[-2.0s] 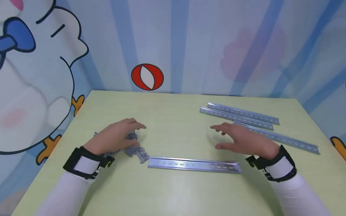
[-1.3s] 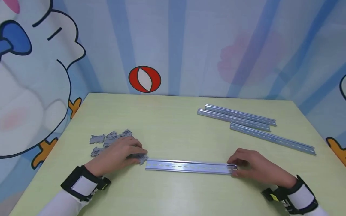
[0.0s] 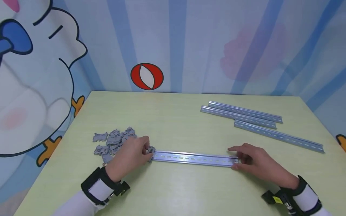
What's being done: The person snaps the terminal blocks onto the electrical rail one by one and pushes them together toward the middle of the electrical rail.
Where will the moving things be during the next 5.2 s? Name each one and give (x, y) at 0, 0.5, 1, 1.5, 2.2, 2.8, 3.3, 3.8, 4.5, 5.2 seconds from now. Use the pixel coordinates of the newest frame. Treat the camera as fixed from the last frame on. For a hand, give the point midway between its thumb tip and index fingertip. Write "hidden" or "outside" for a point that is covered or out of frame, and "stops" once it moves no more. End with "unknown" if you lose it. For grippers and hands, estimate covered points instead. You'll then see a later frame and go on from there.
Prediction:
gray terminal block: (150, 150) (153, 148) (152, 148) (154, 148) (157, 147) (167, 147) (182, 149) (191, 149) (207, 152) (208, 158)
left hand: (152, 150) (154, 148) (154, 148) (153, 148) (156, 146) (166, 147) (179, 150) (189, 150) (203, 155) (202, 147)
right hand: (226, 156) (226, 162) (225, 172) stops

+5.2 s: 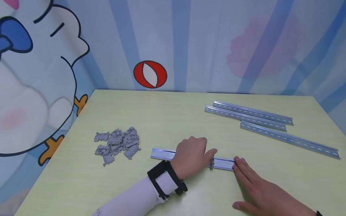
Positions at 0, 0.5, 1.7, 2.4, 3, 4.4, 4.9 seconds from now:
gray terminal block: hidden hidden (130, 139) (148, 147) (155, 147) (156, 148) (155, 151)
left hand: (206, 149) (158, 137) (134, 139) (150, 147) (154, 149) (156, 149) (157, 146)

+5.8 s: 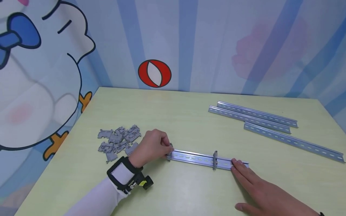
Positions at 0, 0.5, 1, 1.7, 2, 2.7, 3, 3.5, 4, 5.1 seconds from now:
gray terminal block: (170, 152) (182, 154) (195, 157) (209, 159) (210, 159) (213, 160) stops
gray terminal block: (131, 149) (131, 149) (131, 149) (131, 149) (131, 149) (131, 149) (131, 149) (135, 149) (135, 147) (141, 147)
left hand: (171, 147) (183, 149) (195, 151) (209, 152) (210, 153) (207, 151) (186, 143) (141, 142) (138, 145) (142, 146)

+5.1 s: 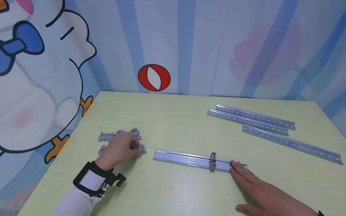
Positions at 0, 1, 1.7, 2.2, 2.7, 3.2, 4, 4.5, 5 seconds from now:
gray terminal block: (141, 149) (156, 150) (160, 149) (158, 152) (159, 153) (173, 155) (200, 160) (210, 161) (210, 161)
left hand: (142, 148) (155, 148) (156, 147) (161, 146) (162, 148) (175, 149) (200, 153) (208, 154) (209, 154)

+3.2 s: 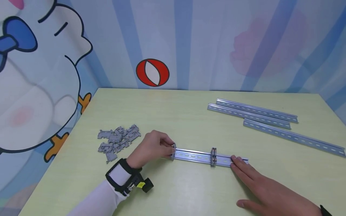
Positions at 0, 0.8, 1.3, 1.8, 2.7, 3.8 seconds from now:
slotted metal rail: (201, 157) (201, 157) (201, 157) (201, 157) (201, 157) (180, 117)
gray terminal block: (215, 157) (215, 157) (215, 157) (215, 157) (215, 157) (191, 115)
gray terminal block: (212, 157) (212, 157) (212, 157) (212, 157) (212, 157) (189, 115)
gray terminal block: (174, 152) (201, 156) (210, 157) (211, 157) (210, 157) (187, 116)
left hand: (175, 146) (200, 149) (209, 150) (210, 150) (159, 149) (146, 113)
right hand: (228, 176) (227, 175) (228, 175) (228, 175) (234, 156) (210, 118)

